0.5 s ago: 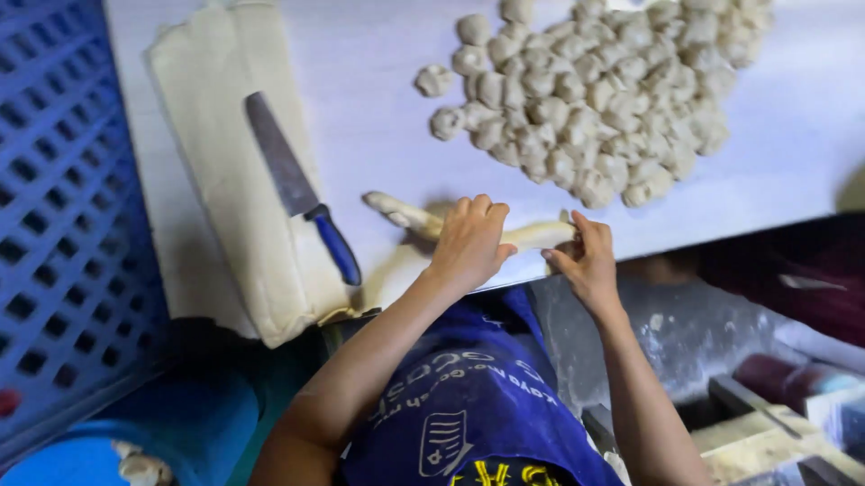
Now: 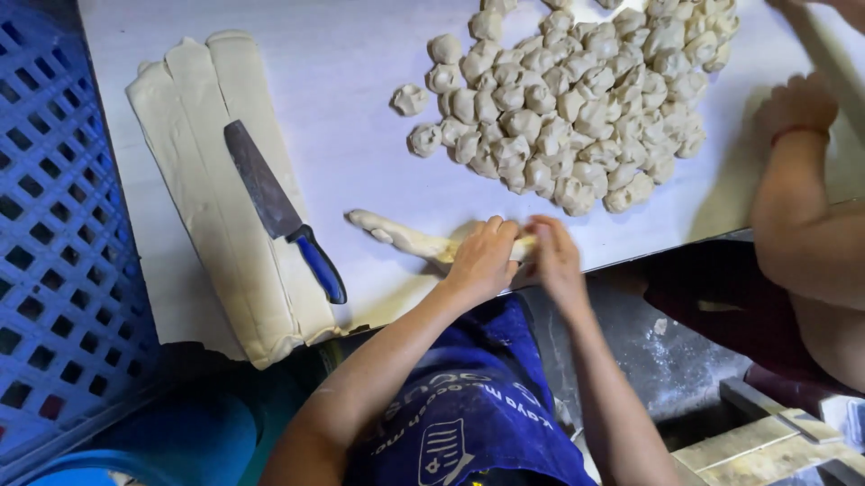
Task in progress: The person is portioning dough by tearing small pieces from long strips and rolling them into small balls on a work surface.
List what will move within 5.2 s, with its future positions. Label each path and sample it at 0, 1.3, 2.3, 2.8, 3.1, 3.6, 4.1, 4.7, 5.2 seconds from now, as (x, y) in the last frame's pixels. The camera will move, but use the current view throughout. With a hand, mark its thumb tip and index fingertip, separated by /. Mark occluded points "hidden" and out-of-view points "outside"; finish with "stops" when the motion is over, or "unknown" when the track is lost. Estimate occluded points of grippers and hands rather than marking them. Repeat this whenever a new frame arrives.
rolled dough strip: (443, 247) (424, 246) (413, 241) (414, 235) (388, 234) (394, 213) (387, 228) (431, 244) (423, 254)
left hand: (510, 261)/(510, 240) (488, 263)/(487, 234) (470, 258)/(465, 217) (468, 229)/(470, 205) (441, 242)/(438, 218) (456, 201)/(447, 192) (424, 237)/(406, 213) (459, 261)/(449, 236) (456, 258)/(455, 242)
right hand: (545, 225)/(536, 218) (502, 223)/(497, 239) (479, 208)/(477, 225) (480, 248)/(484, 235) (458, 205)/(451, 213) (425, 341)/(415, 354) (439, 240)/(424, 208) (480, 256)/(479, 229) (460, 219)/(465, 232)

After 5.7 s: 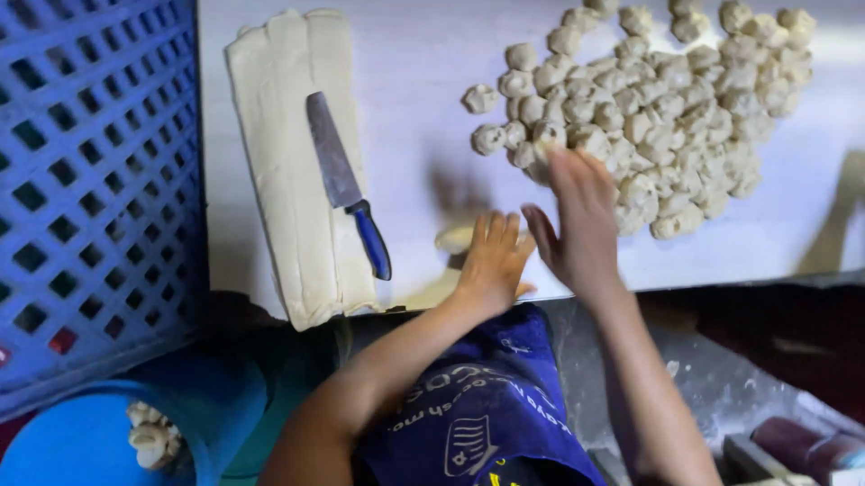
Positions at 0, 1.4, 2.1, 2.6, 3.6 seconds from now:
rolled dough strip: (473, 239) (505, 255) (487, 256) (481, 192) hidden
left hand: (526, 281)/(527, 229) (496, 270)/(502, 232) (488, 275)/(491, 228) (491, 191)/(481, 204) (487, 203)/(472, 210)
right hand: (530, 238)/(550, 197) (526, 252)/(528, 229) (513, 234)/(506, 240) (491, 307)/(487, 314) (550, 232)/(541, 224)

